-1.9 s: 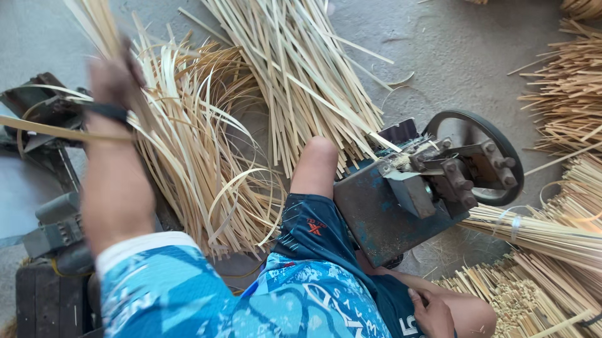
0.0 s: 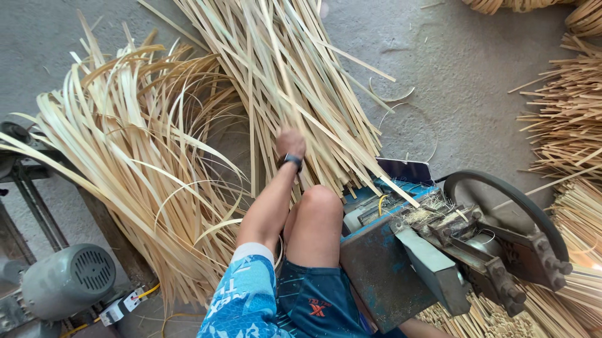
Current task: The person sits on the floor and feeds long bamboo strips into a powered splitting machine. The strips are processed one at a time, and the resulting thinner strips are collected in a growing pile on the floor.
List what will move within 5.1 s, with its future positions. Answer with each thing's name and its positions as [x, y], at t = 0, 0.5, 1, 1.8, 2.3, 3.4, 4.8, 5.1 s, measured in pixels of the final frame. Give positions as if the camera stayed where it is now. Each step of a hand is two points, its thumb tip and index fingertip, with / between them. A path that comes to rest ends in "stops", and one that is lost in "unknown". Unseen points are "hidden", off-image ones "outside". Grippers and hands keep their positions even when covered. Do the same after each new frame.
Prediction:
long bamboo strip: [282, 75] [322, 118] [422, 254] outside outside [386, 156] hidden [484, 134]
left hand: [294, 125]/[285, 118] [400, 266]/[408, 259] outside outside outside [471, 234]/[427, 196] outside [499, 205]/[476, 163]

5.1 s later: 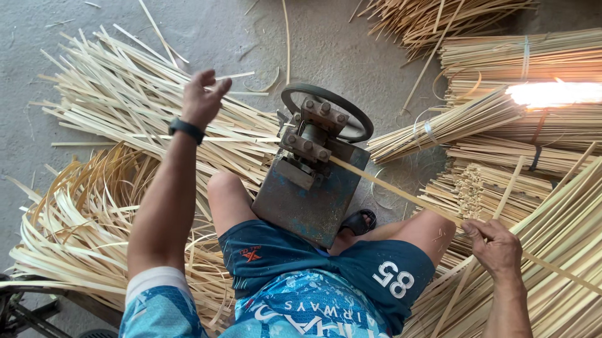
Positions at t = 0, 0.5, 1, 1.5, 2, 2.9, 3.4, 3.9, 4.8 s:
long bamboo strip: [466, 225] [391, 184] [247, 113] [191, 100] [186, 124] [58, 242] outside outside hidden
left hand: [230, 82]/[213, 71] [246, 121]/[220, 129] [256, 111]/[243, 113] [216, 114]/[197, 109] [202, 142]/[186, 119] [90, 256]/[64, 242] outside outside [161, 296]/[171, 296]
right hand: [463, 228]/[468, 224] [428, 205]/[437, 199] [421, 200]/[429, 199] [420, 218]/[427, 218] [411, 217]/[418, 213] [362, 210]/[367, 204] unknown

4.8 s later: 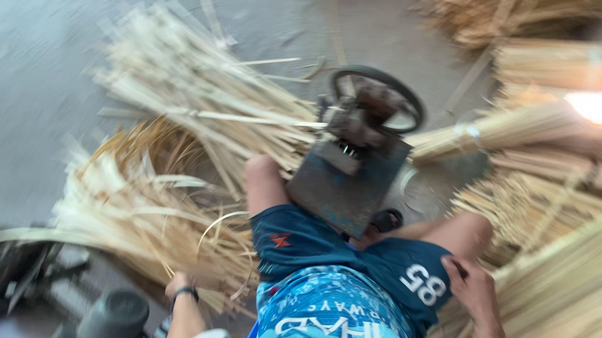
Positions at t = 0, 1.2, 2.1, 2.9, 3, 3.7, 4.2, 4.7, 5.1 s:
large bundle of bamboo strips: [550, 286] [518, 287] [528, 303] [515, 291] [517, 293] [561, 276] [441, 193] [431, 233] [452, 246]
left hand: [175, 252]/[184, 254] [452, 270]/[418, 233] [470, 291]/[455, 286] [464, 294]/[451, 294] [468, 296]/[455, 296] [510, 300]/[510, 288] [456, 294]/[468, 274] [446, 302]/[450, 275] [386, 207]/[394, 151]
right hand: [445, 260]/[449, 256] outside outside outside/[489, 330] outside/[485, 329] outside/[483, 313] [530, 213]/[489, 203] [462, 199]/[444, 205] [443, 197]/[435, 200]

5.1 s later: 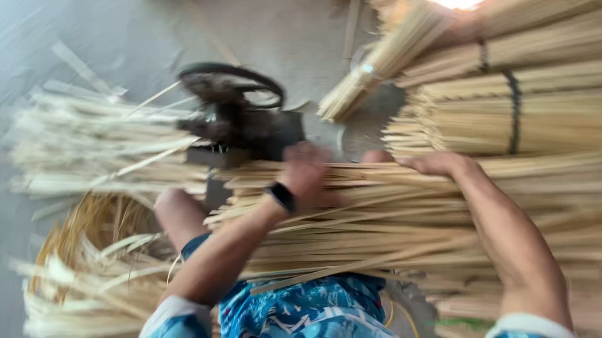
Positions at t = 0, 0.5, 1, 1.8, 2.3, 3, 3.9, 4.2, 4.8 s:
large bundle of bamboo strips: [423, 216] [444, 226] [365, 219] [308, 221] stops
long bamboo strip: hidden hidden hidden [432, 170] [418, 156] [356, 140] [87, 119] [63, 128] [86, 124]
long bamboo strip: hidden hidden hidden hidden hidden hidden hidden [404, 159] [381, 143]
left hand: [353, 210]/[335, 154] [342, 210]/[317, 183] [299, 220]/[287, 187] [198, 150]/[205, 146] [185, 157]/[173, 155] [172, 123]/[162, 112] [149, 120]/[156, 113] [111, 134]/[118, 123] [131, 130]/[153, 129]
right hand: [403, 163]/[401, 166] [397, 178]/[403, 172] [385, 181]/[384, 172] [429, 175]/[431, 169] [420, 158]/[430, 155] [364, 145]/[372, 143] [363, 174]/[364, 173] [390, 168]/[390, 157] [377, 149]/[381, 145]

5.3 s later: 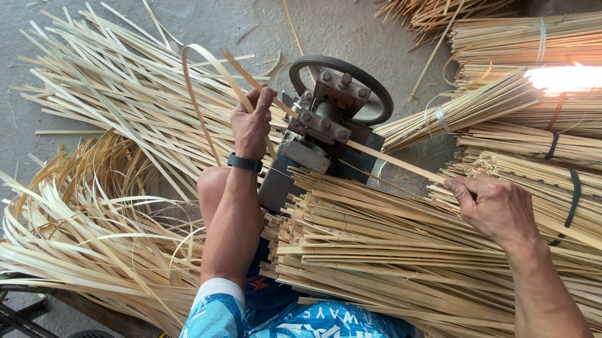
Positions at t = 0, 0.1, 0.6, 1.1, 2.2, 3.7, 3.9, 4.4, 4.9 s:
long bamboo strip: [198, 49] [201, 45] [202, 39] [209, 54] [200, 62] [195, 63] [197, 47] [220, 49] [191, 58]
long bamboo strip: [423, 173] [394, 162] [257, 90] [179, 58] hidden hidden hidden hidden hidden
long bamboo strip: hidden hidden hidden [510, 214] [371, 151] hidden hidden hidden hidden
long bamboo strip: hidden hidden hidden hidden hidden [469, 197] [434, 173] [291, 112] [202, 21]
left hand: [264, 91]/[271, 94] [265, 90]/[274, 93] [261, 84]/[270, 84] [229, 78]/[242, 77] [258, 84]/[270, 85] [238, 82]/[247, 88] [257, 85]/[265, 89] [266, 86]/[277, 84] [229, 77]/[245, 79]
right hand: [452, 188]/[452, 185] [452, 188]/[452, 187] [431, 189]/[434, 186] [462, 205]/[460, 197] [407, 168]/[418, 173] [399, 174]/[400, 162] [395, 170]/[401, 161] [409, 178]/[416, 176] [438, 200]/[442, 184]

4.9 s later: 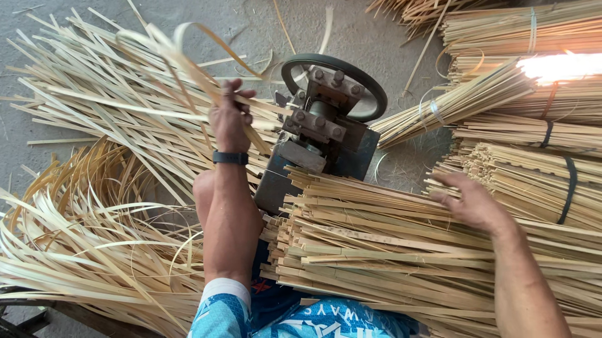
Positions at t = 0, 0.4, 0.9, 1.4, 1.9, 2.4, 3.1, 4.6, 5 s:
long bamboo strip: [183, 66] [117, 94] [158, 87] [179, 87] [192, 80] [190, 65] [200, 75] [181, 77] [195, 65]
long bamboo strip: hidden hidden [458, 199] [467, 206] [472, 183] [391, 154] [182, 62] hidden hidden
long bamboo strip: hidden hidden hidden hidden hidden hidden hidden [476, 181] [431, 168]
left hand: [223, 82]/[238, 83] [141, 98]/[160, 93] [196, 87]/[208, 84] [218, 88]/[227, 91] [239, 90]/[243, 92] [254, 89]/[255, 88] [247, 85]/[255, 86] [227, 84]/[234, 103] [249, 90]/[252, 90]
right hand: [435, 193]/[438, 177] [436, 205]/[435, 189] [444, 202]/[441, 195] [452, 210]/[451, 203] [470, 185]/[469, 182] [448, 177]/[451, 179] [436, 205]/[439, 195] [474, 184]/[482, 178] [443, 178]/[448, 175]

